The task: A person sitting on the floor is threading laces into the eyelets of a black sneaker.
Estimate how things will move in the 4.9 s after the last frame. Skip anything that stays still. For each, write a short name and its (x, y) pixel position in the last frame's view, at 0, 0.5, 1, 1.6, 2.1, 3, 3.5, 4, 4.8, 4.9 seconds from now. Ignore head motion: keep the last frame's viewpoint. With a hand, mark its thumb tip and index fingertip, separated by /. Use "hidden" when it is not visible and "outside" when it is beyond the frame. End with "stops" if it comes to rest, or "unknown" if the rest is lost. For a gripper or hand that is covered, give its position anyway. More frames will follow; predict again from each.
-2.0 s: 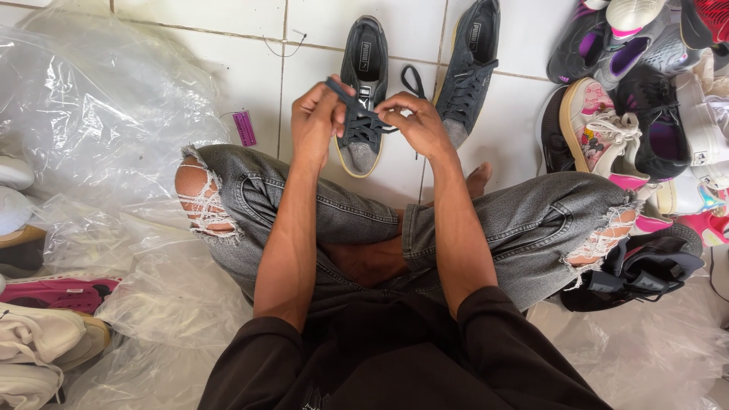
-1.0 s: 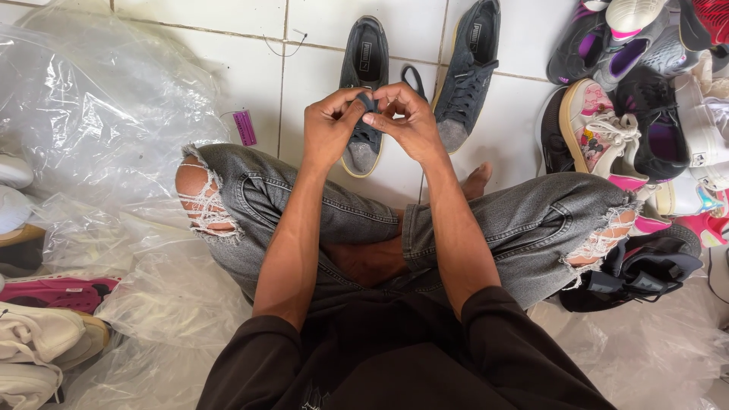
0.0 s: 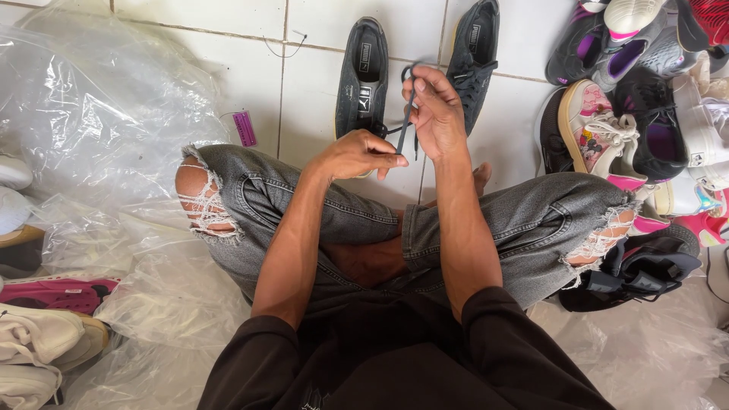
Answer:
black sneaker with grey toe: (362, 93) (362, 93) (363, 96) (377, 103) (378, 105) (381, 102) (392, 99) (387, 103) stops
dark shoelace: (404, 123) (405, 128) (383, 124) (375, 128) (372, 130) (369, 126) (381, 126) (379, 128) stops
left hand: (407, 162)/(392, 178) (385, 159)/(400, 140) (353, 102)/(349, 103) (357, 109)/(359, 107) (363, 113)/(364, 108) (350, 112)/(354, 113) (360, 110)/(365, 113) (345, 96)/(352, 101) (362, 108)/(365, 115) (369, 120)/(358, 117)
right hand: (417, 83)/(416, 71) (410, 80)/(409, 75) (374, 106)/(368, 100) (370, 124)/(364, 119) (370, 130)/(363, 127) (373, 114)/(368, 127) (383, 110)/(382, 114) (380, 118)/(381, 123) stops

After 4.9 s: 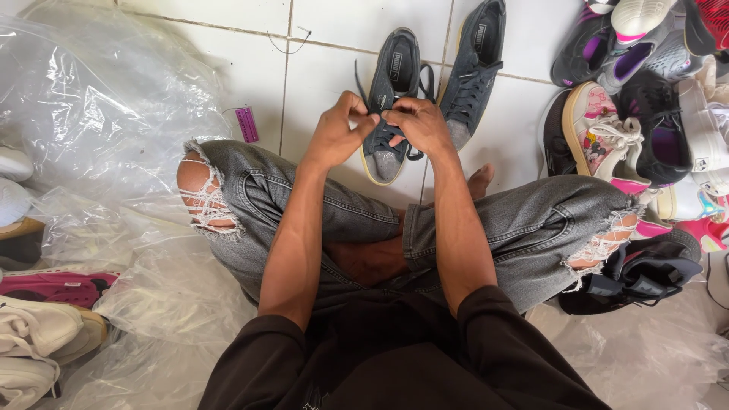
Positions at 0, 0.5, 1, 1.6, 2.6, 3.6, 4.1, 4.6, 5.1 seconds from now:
dark shoelace: (378, 125) (378, 128) (373, 125) (367, 124) (374, 128) (373, 117) (360, 114) (365, 118) (376, 127)
left hand: (373, 117)/(363, 114) (372, 120)/(368, 120) (333, 92)/(335, 102) (339, 89)/(337, 100) (359, 115)/(357, 121) (350, 94)/(358, 104) (324, 80)/(334, 90) (349, 104)/(352, 83) (356, 126)/(363, 124)
right hand: (383, 118)/(384, 121) (380, 119)/(383, 124) (381, 117)/(385, 122) (383, 118)/(380, 121) (393, 136)/(393, 128) (386, 102)/(386, 119) (383, 105)/(386, 128) (387, 102)/(386, 115) (404, 102)/(395, 93)

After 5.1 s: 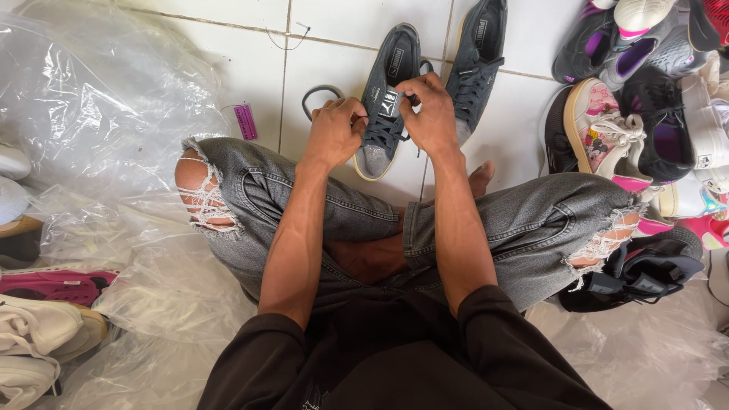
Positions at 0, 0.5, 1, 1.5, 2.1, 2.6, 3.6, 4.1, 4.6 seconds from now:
left hand: (356, 124)/(362, 122) (358, 124)/(363, 122) (373, 116)/(369, 113) (382, 113)/(370, 109) (372, 109)/(371, 109) (371, 111)/(369, 112) (368, 112)/(366, 115) (366, 111)/(364, 114) (363, 110)/(361, 114)
right hand: (404, 100)/(395, 91) (405, 101)/(393, 93) (393, 114)/(390, 104) (385, 121)/(388, 99) (386, 121)/(387, 95) (388, 126)/(385, 102) (383, 125)/(377, 106) (390, 127)/(386, 114) (378, 123)/(377, 111)

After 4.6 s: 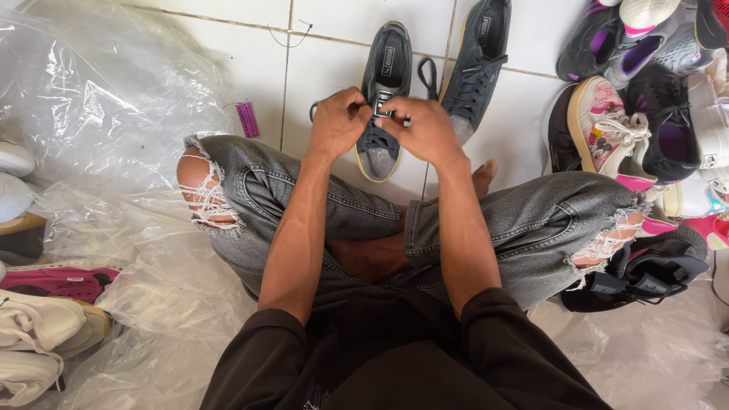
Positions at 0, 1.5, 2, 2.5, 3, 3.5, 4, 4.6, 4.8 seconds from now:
black sneaker with grey toe: (384, 98) (376, 92) (382, 94) (375, 92) (373, 90) (372, 93) stops
dark shoelace: (378, 123) (412, 109) (379, 122) (405, 110) (380, 114) (384, 114) (402, 110) stops
left hand: (364, 108)/(363, 111) (358, 107)/(350, 111) (370, 108)/(362, 112) (358, 103)/(355, 108) (360, 107)/(354, 118) (358, 107)/(355, 117) (351, 105)/(346, 115) (354, 104)/(350, 112) (354, 104)/(351, 111)
right hand: (380, 121)/(379, 108) (445, 88)/(446, 91) (383, 124)/(382, 118) (423, 100)/(418, 106) (380, 118)/(371, 111) (381, 115)/(382, 112) (423, 93)/(433, 73) (400, 134)/(397, 119) (399, 134)/(400, 120)

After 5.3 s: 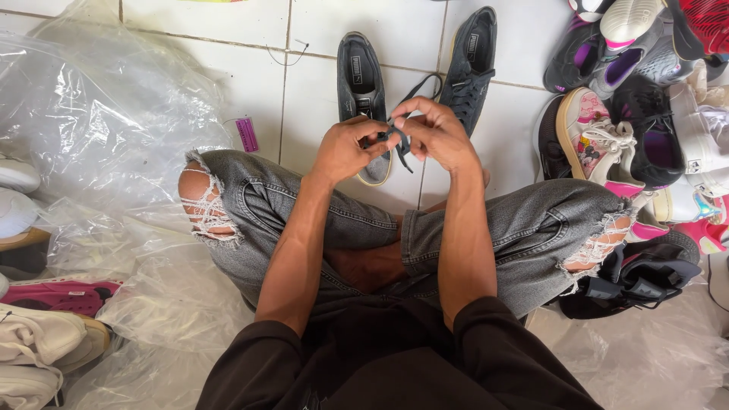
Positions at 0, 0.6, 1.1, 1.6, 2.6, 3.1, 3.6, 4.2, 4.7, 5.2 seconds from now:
dark shoelace: (395, 134) (387, 135) (369, 128) (379, 105) (368, 127) (377, 123) (392, 126) (407, 127) (390, 130) (377, 131)
left hand: (391, 143)/(388, 131) (380, 127)/(377, 117) (337, 96)/(338, 98) (324, 117)/(322, 72) (359, 98)/(343, 97) (347, 93)/(318, 67) (394, 140)/(373, 83) (406, 179)/(409, 167) (355, 115)/(349, 116) (351, 117)/(352, 119)
right hand: (394, 125)/(390, 115) (386, 140)/(376, 137) (387, 143)/(385, 142) (405, 111)/(404, 123) (375, 140)/(371, 145) (402, 117)/(399, 125) (388, 109)/(391, 90) (422, 83)/(417, 77) (382, 112)/(379, 105) (372, 124)/(365, 121)

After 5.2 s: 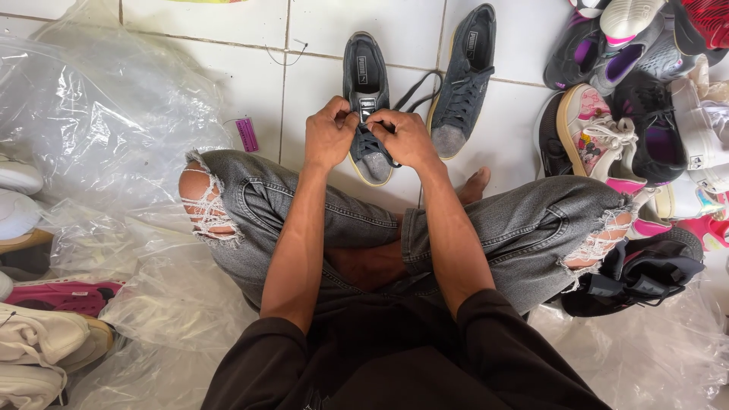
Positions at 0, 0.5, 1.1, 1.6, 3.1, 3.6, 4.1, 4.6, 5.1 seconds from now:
black sneaker with grey toe: (368, 107) (374, 106) (374, 104) (386, 100) (385, 118) (385, 118) (380, 118) stops
dark shoelace: (376, 130) (373, 132) (374, 131) (385, 122) (384, 143) (377, 141) (370, 139) (374, 140) (379, 141)
left hand: (350, 116)/(351, 119) (360, 118)/(361, 116) (353, 124)/(356, 124) (359, 113)/(363, 116) (368, 136)/(366, 139) (354, 112)/(355, 123) (348, 104)/(347, 114) (355, 107)/(356, 122) (365, 145)/(362, 144)
right hand: (371, 124)/(364, 120) (371, 131)/(366, 128) (377, 128)/(370, 126) (391, 111)/(386, 118) (380, 136)/(383, 143) (377, 134)/(380, 140) (372, 134)/(376, 141) (388, 150)/(381, 141) (387, 142)/(388, 134)

